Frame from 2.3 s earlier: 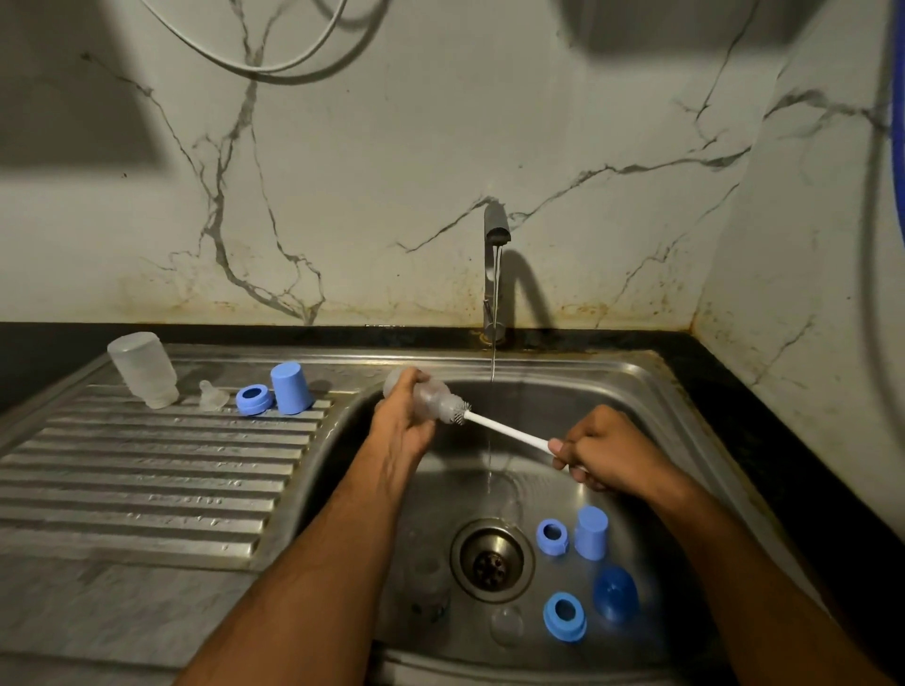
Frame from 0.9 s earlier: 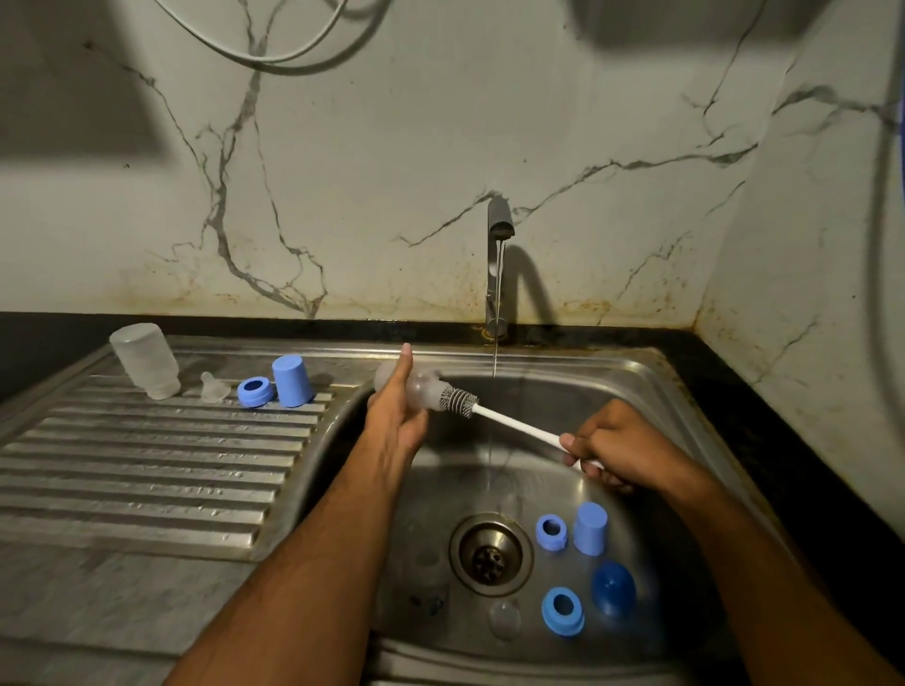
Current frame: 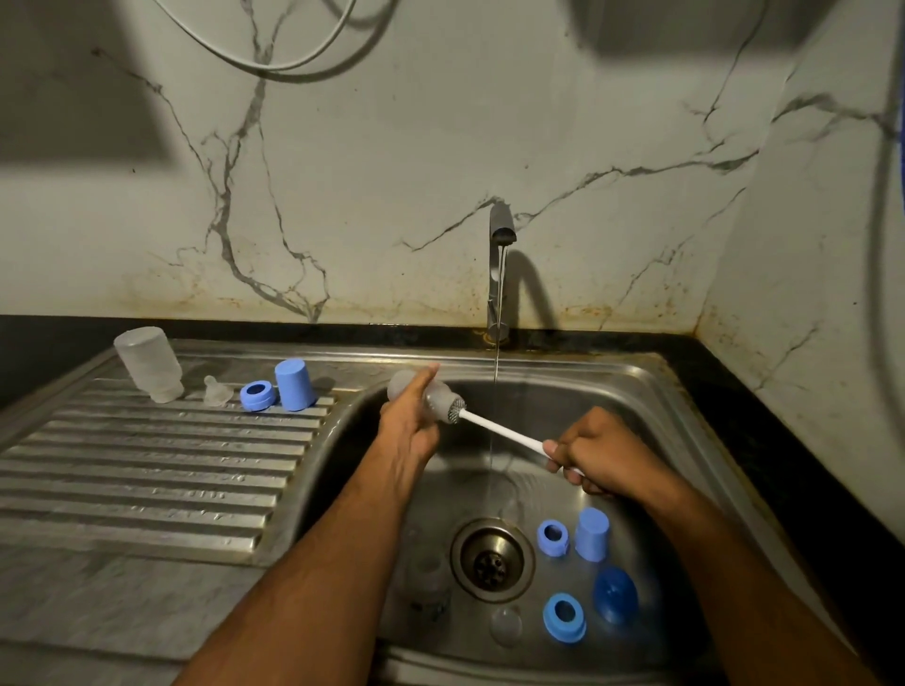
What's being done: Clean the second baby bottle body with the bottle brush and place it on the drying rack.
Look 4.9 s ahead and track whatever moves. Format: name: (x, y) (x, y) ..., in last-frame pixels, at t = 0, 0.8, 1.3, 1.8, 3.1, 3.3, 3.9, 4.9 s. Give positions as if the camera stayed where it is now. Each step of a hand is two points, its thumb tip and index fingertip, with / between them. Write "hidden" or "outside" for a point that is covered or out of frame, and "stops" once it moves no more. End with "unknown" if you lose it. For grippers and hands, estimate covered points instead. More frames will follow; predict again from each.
white bottle brush with grey bristles: (509, 433) (525, 438) (519, 434) (559, 435) (515, 418) (508, 459) (513, 419) (514, 410)
left hand: (444, 370)/(421, 382) (428, 369)/(416, 380) (441, 373)/(421, 385) (440, 384)/(416, 396) (459, 378)/(446, 377) (447, 375)/(424, 372) (450, 383)/(435, 385) (459, 380)/(446, 382)
right hand: (547, 444)/(553, 472) (567, 449)/(569, 472) (558, 445)/(563, 470) (600, 445)/(616, 475) (531, 435)/(546, 451) (534, 464)/(552, 473) (537, 431)/(558, 448) (532, 424)/(551, 444)

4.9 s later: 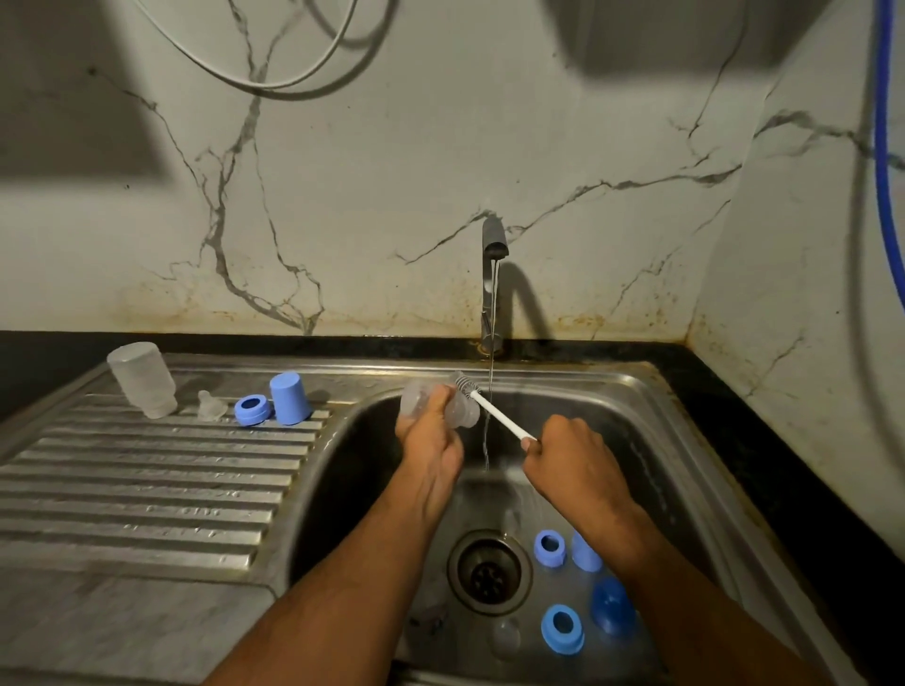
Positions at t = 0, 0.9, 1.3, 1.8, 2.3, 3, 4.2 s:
clear baby bottle body: (441, 403) (431, 406) (437, 417) (443, 426) (427, 418) (449, 421) (439, 419)
white bottle brush with grey bristles: (509, 421) (507, 425) (539, 434) (519, 442) (500, 436) (496, 421) (540, 426)
left hand: (454, 392)/(441, 394) (446, 395)/(440, 394) (438, 380)/(426, 402) (428, 391)/(435, 411) (419, 369)/(430, 401) (435, 379)/(443, 409) (427, 383)/(431, 405)
right hand: (527, 435)/(546, 455) (527, 439)/(546, 457) (572, 445)/(591, 466) (547, 452)/(567, 470) (528, 450)/(552, 472) (520, 439)/(537, 458) (574, 439)/(585, 457)

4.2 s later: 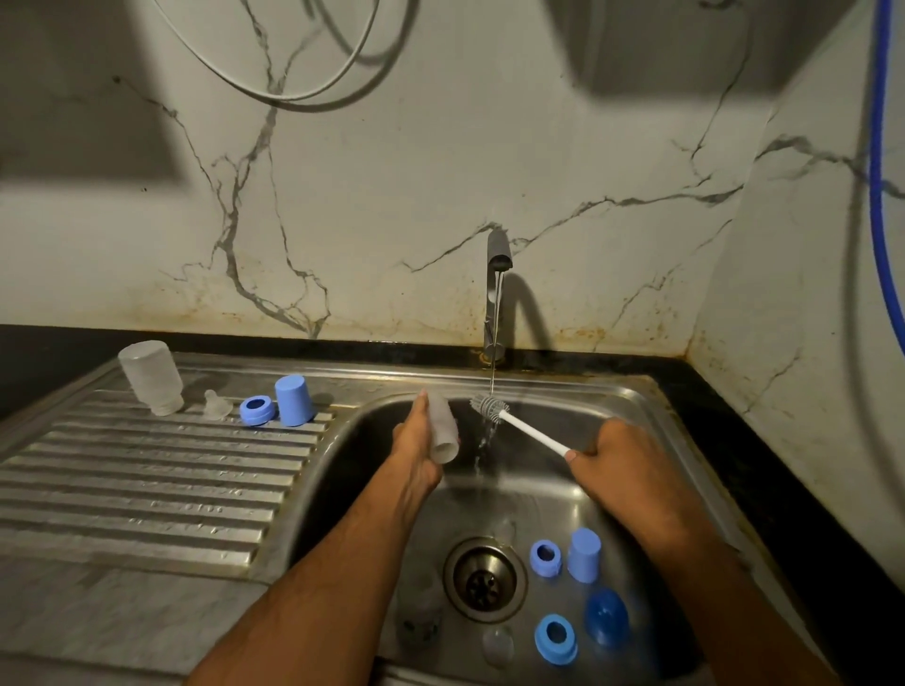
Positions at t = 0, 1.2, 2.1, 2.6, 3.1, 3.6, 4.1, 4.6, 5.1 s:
clear baby bottle body: (440, 426) (424, 428) (428, 427) (430, 430) (432, 430) (451, 424) (442, 431) (465, 457) (462, 455)
white bottle brush with grey bristles: (539, 436) (489, 450) (493, 447) (497, 450) (492, 444) (504, 433) (543, 448) (512, 441) (510, 440)
left hand: (430, 389)/(432, 412) (409, 399)/(419, 412) (417, 388)/(425, 408) (437, 385)/(434, 416) (416, 391)/(437, 413) (431, 389)/(456, 413) (441, 405)/(437, 413) (462, 442)/(477, 433) (460, 443)/(475, 433)
right hand: (571, 449)/(582, 468) (515, 465)/(536, 483) (518, 464)/(543, 479) (525, 465)/(554, 479) (521, 462)/(541, 479) (524, 449)/(544, 464) (574, 457)/(583, 463) (540, 449)/(559, 464) (540, 454)/(559, 465)

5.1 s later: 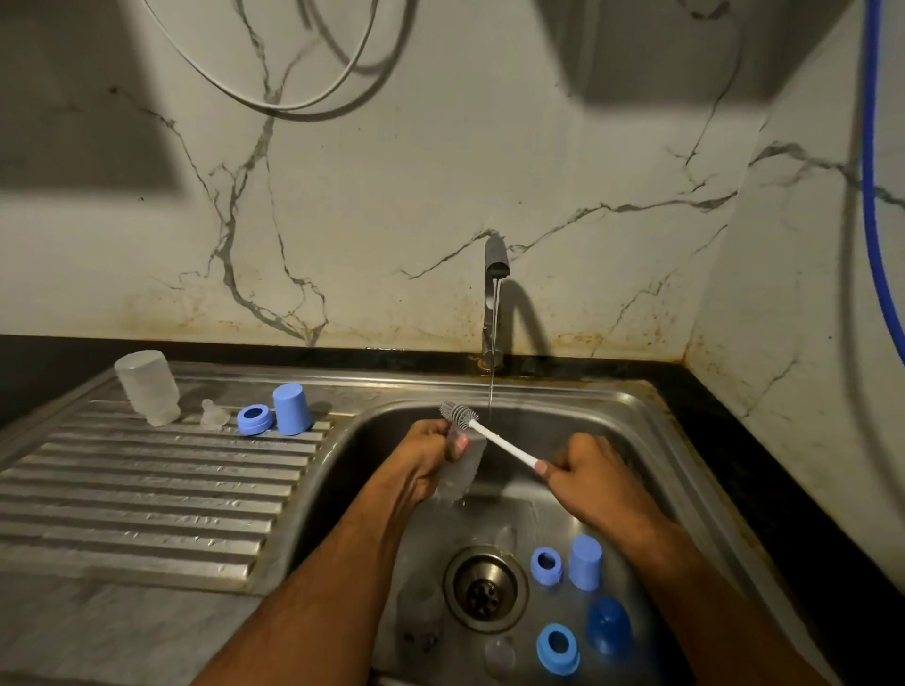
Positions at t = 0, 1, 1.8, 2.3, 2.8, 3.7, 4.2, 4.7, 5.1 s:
clear baby bottle body: (461, 463) (486, 457) (490, 451) (478, 455) (483, 458) (485, 445) (487, 445) (488, 461) (480, 447)
white bottle brush with grey bristles: (509, 447) (561, 449) (562, 443) (560, 442) (561, 442) (559, 443) (560, 442) (558, 444) (558, 455)
left hand: (459, 450)/(474, 441) (493, 454)/(487, 422) (488, 437)/(466, 444) (493, 469)/(478, 456) (498, 470)/(479, 446) (503, 464)/(480, 435) (505, 468)/(481, 439) (506, 472)/(479, 448) (493, 469)/(471, 439)
right hand: (539, 461)/(559, 472) (591, 465)/(601, 489) (587, 457)/(598, 482) (586, 458)/(599, 482) (586, 459)/(598, 481) (586, 459)/(597, 480) (587, 461)/(596, 483) (587, 462)/(596, 484) (582, 471)/(597, 489)

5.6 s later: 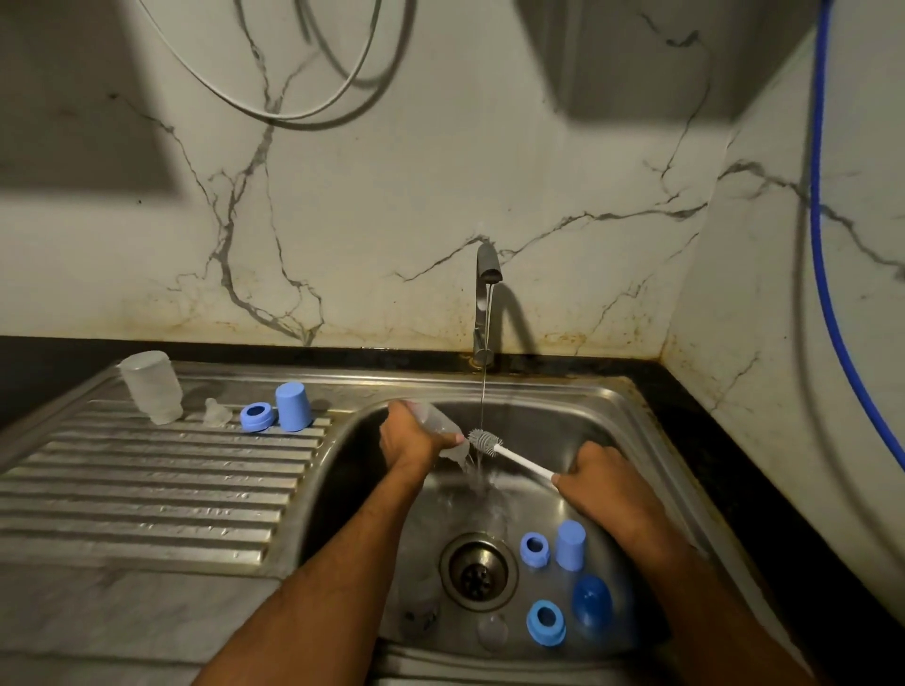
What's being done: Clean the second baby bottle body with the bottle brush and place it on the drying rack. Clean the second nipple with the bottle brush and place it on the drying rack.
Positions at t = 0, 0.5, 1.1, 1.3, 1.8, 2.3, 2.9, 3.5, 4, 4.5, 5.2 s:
clear baby bottle body: (438, 429) (414, 421) (248, 410) (178, 413) (91, 424) (105, 421) (107, 422) (107, 424) (112, 431) stops
white bottle brush with grey bristles: (527, 463) (505, 465) (335, 471) (255, 470) (166, 463) (178, 463) (181, 463) (192, 463) (273, 472) (459, 457) (549, 461)
left hand: (461, 435)/(421, 409) (434, 434)/(395, 389) (260, 429)/(220, 389) (187, 434)/(143, 394) (97, 438)/(54, 407) (113, 433)/(73, 403) (113, 439)/(77, 408) (100, 455)/(66, 427) (157, 477)/(127, 453) (372, 443)/(348, 422) (496, 519)/(491, 501)
right hand: (560, 471)/(568, 481) (537, 477)/(550, 495) (375, 486)/(401, 517) (293, 483)/(316, 509) (202, 471)/(225, 490) (209, 472)/(232, 488) (211, 472)/(233, 482) (222, 474)/(240, 480) (308, 485)/(328, 509) (490, 473)/(513, 497) (572, 474)/(588, 474)

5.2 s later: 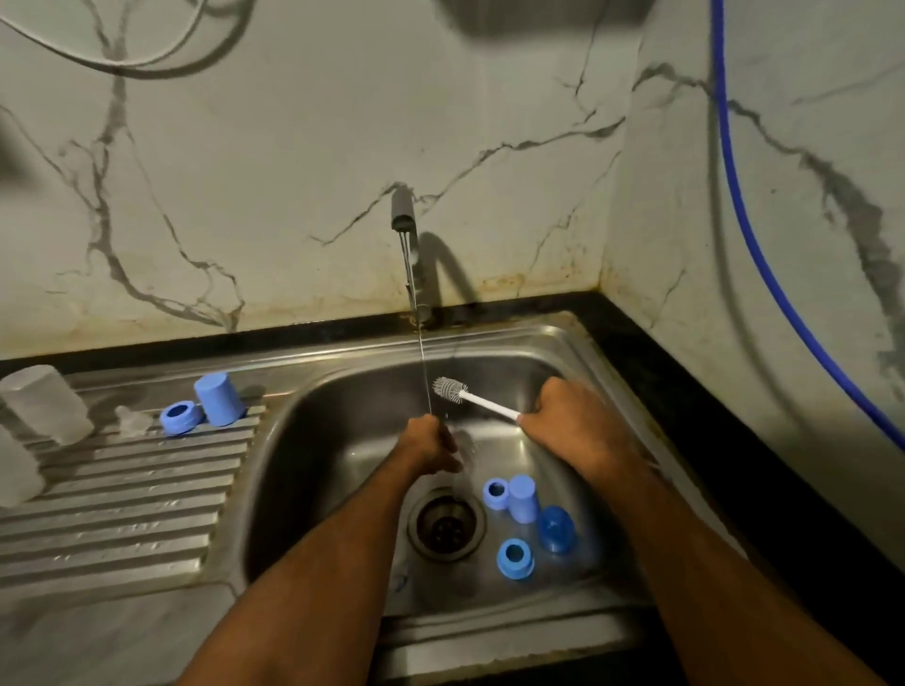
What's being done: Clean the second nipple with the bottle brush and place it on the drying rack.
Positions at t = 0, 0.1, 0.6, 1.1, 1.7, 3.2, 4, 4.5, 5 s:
white bottle brush with grey bristles: (495, 407) (494, 410) (489, 411) (480, 396) (452, 413) (440, 406) stops
clear silicone bottle nipple: (460, 458) (462, 456) (445, 439) (420, 396) (377, 401) (381, 391) (377, 377) stops
left hand: (457, 472)/(450, 455) (457, 481)/(454, 462) (436, 442)/(440, 437) (417, 403)/(420, 398) (373, 394)/(371, 391) (377, 379)/(386, 372) (376, 358)/(388, 362) stops
right hand: (519, 416)/(535, 413) (519, 420)/(534, 418) (521, 416)/(533, 420) (508, 401)/(521, 411) (473, 421)/(502, 426) (464, 415)/(482, 434) (458, 408)/(468, 430) stops

